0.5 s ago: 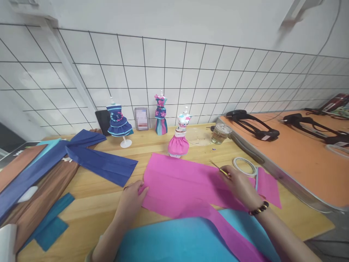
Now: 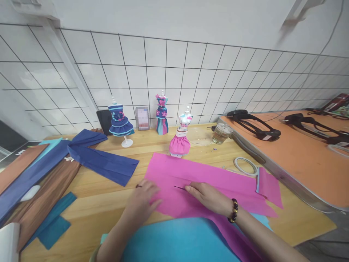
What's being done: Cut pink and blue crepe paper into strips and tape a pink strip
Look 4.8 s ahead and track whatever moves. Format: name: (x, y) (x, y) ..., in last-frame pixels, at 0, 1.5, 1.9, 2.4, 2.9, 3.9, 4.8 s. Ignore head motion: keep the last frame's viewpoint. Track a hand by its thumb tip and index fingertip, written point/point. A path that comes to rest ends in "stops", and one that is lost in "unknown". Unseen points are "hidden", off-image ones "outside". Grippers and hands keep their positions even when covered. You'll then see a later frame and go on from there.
yellow-handled snips: (183, 188) (174, 191) (169, 189) (168, 189) (168, 190) (162, 188) (162, 189)
narrow pink crepe paper strip: (226, 229) (211, 224) (207, 226) (207, 227) (206, 227) (201, 224) (199, 223)
left hand: (160, 200)/(160, 192) (165, 208)/(167, 216) (165, 210)/(164, 218) (165, 209)/(165, 218) (165, 210)/(164, 219) (165, 210)/(170, 217) (166, 211)/(166, 219)
right hand: (187, 187)/(188, 197) (174, 186)/(181, 200) (170, 184)/(175, 199) (169, 184)/(175, 199) (169, 185)/(175, 200) (163, 183)/(170, 198) (163, 184)/(170, 198)

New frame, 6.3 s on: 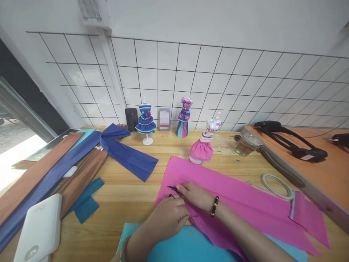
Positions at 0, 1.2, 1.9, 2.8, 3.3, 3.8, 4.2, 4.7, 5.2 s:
yellow-handled snips: (175, 189) (168, 188) (206, 179) (263, 177) stops
wide pink crepe paper sheet: (225, 187) (224, 189) (218, 192) (231, 191) (231, 191) (231, 191) (220, 188) (218, 186) (211, 193)
narrow pink crepe paper strip: (221, 236) (215, 235) (230, 240) (272, 255) (252, 244) (233, 215) (230, 216) (207, 219) (207, 219)
left hand: (186, 215)/(185, 222) (187, 218)/(185, 225) (190, 218)/(188, 218) (176, 192)/(173, 193) (165, 178)/(160, 169) (152, 174)/(151, 169) (155, 174)/(153, 165) (162, 177)/(155, 160) (161, 179)/(160, 165)
right hand: (178, 185)/(183, 200) (170, 183)/(175, 197) (210, 175)/(213, 187) (245, 206)/(235, 193) outside/(251, 259) (273, 212)/(267, 213) (232, 181)/(229, 181) (231, 177)/(231, 184) (224, 195)/(217, 180)

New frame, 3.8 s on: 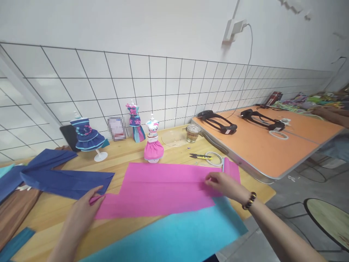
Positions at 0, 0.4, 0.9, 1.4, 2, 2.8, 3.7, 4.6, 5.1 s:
wide pink crepe paper sheet: (174, 177) (167, 180) (157, 181) (157, 189) (157, 187) (155, 184) (138, 181) stops
narrow pink crepe paper strip: (161, 202) (154, 205) (126, 220) (126, 220) (126, 220) (126, 220) (126, 220) (145, 202) (149, 199)
left hand: (103, 194)/(103, 188) (105, 193)/(104, 183) (114, 192)/(104, 177) (114, 195)/(112, 180) (113, 194)/(111, 181) (103, 191)/(103, 182) (84, 190)/(75, 182) (143, 208)/(145, 209) (141, 206)/(145, 204)
right hand: (207, 182)/(206, 184) (182, 169)/(181, 170) (171, 168)/(175, 173) (171, 184)/(168, 174) (202, 187)/(195, 177) (204, 187)/(196, 175) (182, 166)/(181, 163) (188, 181)/(182, 177) (195, 210)/(187, 194)

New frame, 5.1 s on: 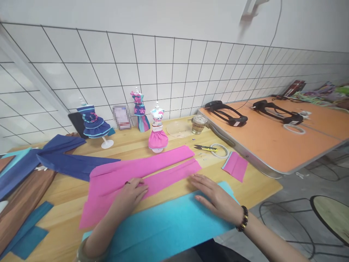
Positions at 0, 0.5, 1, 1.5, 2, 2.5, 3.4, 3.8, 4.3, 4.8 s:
light blue crepe paper sheet: (166, 224) (170, 227) (173, 225) (171, 224) (169, 218) (169, 220) (170, 222) (163, 225) (135, 174) (146, 188)
left hand: (145, 190)/(148, 189) (158, 209)/(158, 201) (157, 224)/(160, 228) (143, 214)/(154, 208) (119, 199)/(125, 198) (104, 206)/(114, 201) (110, 209)/(113, 204) (96, 213)/(100, 206) (51, 191)/(52, 184) (96, 220)/(104, 217)
right hand: (197, 198)/(189, 183) (198, 213)/(190, 196) (204, 210)/(198, 211) (196, 188)/(192, 188) (201, 176)/(197, 176) (207, 183)/(200, 181) (228, 193)/(223, 194) (232, 196)/(217, 197) (207, 151)/(196, 146) (209, 173)/(198, 170)

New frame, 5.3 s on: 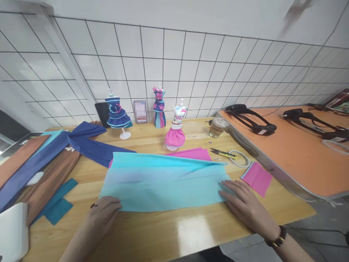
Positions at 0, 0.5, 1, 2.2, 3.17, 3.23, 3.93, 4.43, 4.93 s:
left hand: (117, 208)/(122, 208) (120, 211)/(121, 209) (118, 210)/(120, 210) (117, 212)/(117, 210) (118, 211)/(116, 209) (118, 211)/(116, 209) (118, 214)/(116, 212) (190, 217)/(188, 217) (195, 206)/(195, 214)
right hand: (232, 201)/(221, 195) (222, 212)/(215, 205) (158, 215)/(157, 215) (240, 207)/(238, 210) (195, 218)/(194, 210) (191, 215)/(191, 211) (242, 212)/(238, 213) (242, 210)/(241, 215) (239, 207)/(243, 214)

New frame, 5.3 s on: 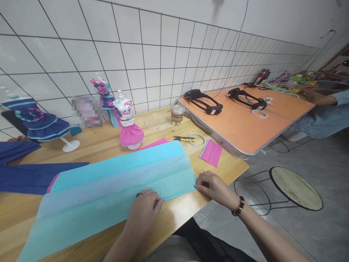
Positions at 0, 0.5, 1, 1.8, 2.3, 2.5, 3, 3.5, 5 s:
left hand: (159, 199)/(159, 208) (158, 199)/(159, 207) (158, 199)/(158, 208) (159, 200)/(158, 208) (160, 199)/(157, 208) (159, 199)/(157, 208) (160, 199)/(158, 207) (161, 199)/(158, 208) (148, 209)/(150, 208)
right hand: (196, 185)/(201, 189) (196, 184)/(201, 188) (196, 184)/(202, 188) (196, 184)/(202, 188) (196, 184)/(202, 188) (197, 183)/(202, 187) (174, 227)/(165, 208) (185, 221)/(178, 198) (174, 224)/(167, 202)

